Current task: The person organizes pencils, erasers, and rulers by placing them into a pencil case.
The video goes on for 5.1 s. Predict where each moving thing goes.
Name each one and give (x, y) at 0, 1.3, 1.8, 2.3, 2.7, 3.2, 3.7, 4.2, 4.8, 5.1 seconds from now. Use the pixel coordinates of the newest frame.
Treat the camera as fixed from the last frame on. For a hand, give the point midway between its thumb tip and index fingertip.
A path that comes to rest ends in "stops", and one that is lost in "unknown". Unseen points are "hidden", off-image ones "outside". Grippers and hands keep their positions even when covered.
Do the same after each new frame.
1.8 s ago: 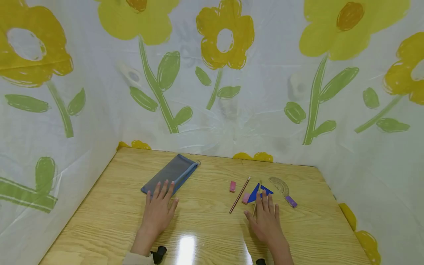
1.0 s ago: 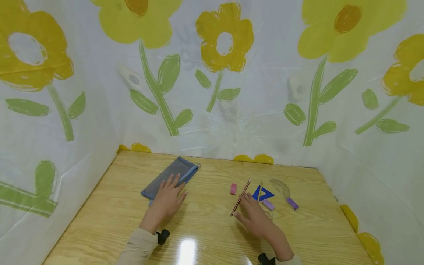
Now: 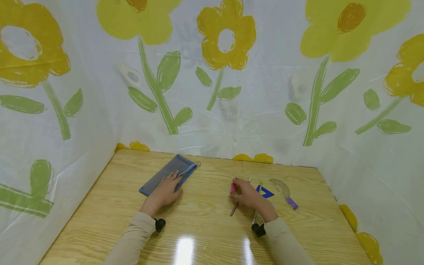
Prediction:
blue mesh pencil case: (170, 174) (183, 178) (185, 177) (186, 178) (187, 178) (189, 178) stops
pink eraser: (233, 188) (228, 189) (225, 190) (217, 187) (212, 183) (206, 175) (201, 172) (201, 171) (188, 181) (185, 182)
left hand: (181, 183) (178, 171) (181, 170) stops
right hand: (230, 189) (226, 193) (222, 193) (215, 191) (209, 186) (202, 177) (199, 174) (199, 174) (199, 174) (202, 172)

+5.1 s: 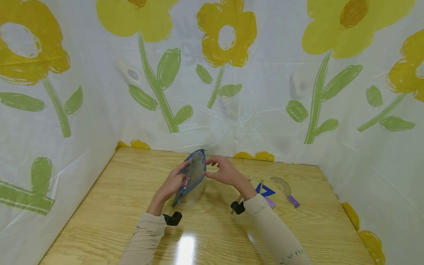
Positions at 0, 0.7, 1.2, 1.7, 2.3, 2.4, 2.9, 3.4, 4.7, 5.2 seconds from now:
red striped pencil: (241, 196) (241, 196) (241, 196) (243, 197) (242, 196) (242, 196) (239, 195) (238, 195) (233, 189) (227, 186)
right hand: (202, 170) (215, 175) (230, 184) (245, 185) (245, 183) (245, 183) (239, 184) (237, 189) (230, 179) (226, 175)

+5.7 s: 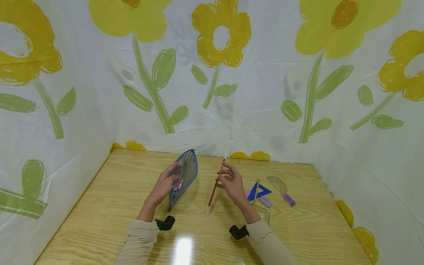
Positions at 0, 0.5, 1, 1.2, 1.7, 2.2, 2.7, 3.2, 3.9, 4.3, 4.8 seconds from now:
red striped pencil: (217, 181) (215, 168) (205, 161) (200, 163) (189, 166) (183, 170) stops
right hand: (218, 170) (218, 160) (207, 153) (201, 154) (190, 159) (187, 160) (195, 162) (204, 173) (222, 191) (238, 193) (247, 196)

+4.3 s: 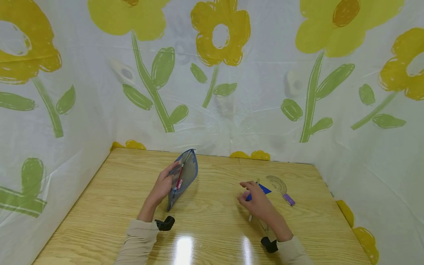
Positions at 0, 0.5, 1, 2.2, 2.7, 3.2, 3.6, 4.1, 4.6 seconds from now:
pink eraser: (244, 195) (244, 195) (244, 195) (235, 193) (224, 188) (208, 178) (197, 169) (192, 164) (180, 179)
right hand: (238, 192) (246, 195) (244, 199) (234, 196) (222, 191) (207, 181) (197, 172) (192, 166) (193, 166)

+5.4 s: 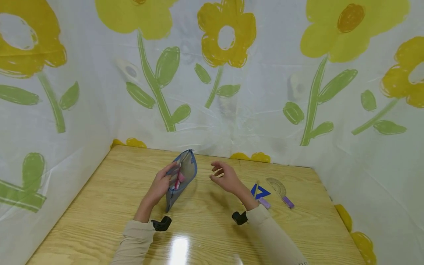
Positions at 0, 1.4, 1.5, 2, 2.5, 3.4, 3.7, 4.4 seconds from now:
yellow pencil: (255, 195) (255, 204) (255, 204) (254, 202) (250, 203) (250, 201) (245, 197) (236, 192)
right hand: (209, 171) (252, 190) (253, 190) (255, 193) (252, 193) (246, 191) (243, 188) (234, 182)

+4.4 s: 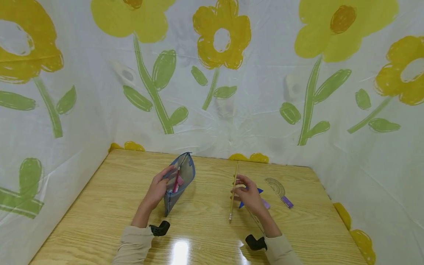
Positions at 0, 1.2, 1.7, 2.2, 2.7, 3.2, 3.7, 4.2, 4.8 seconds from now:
yellow pencil: (234, 192) (216, 164) (207, 158) (192, 164) (186, 168) (183, 169) (179, 173) stops
right hand: (233, 183) (214, 160) (207, 154) (193, 157) (186, 163) (182, 164) (181, 164) (190, 171) (200, 192)

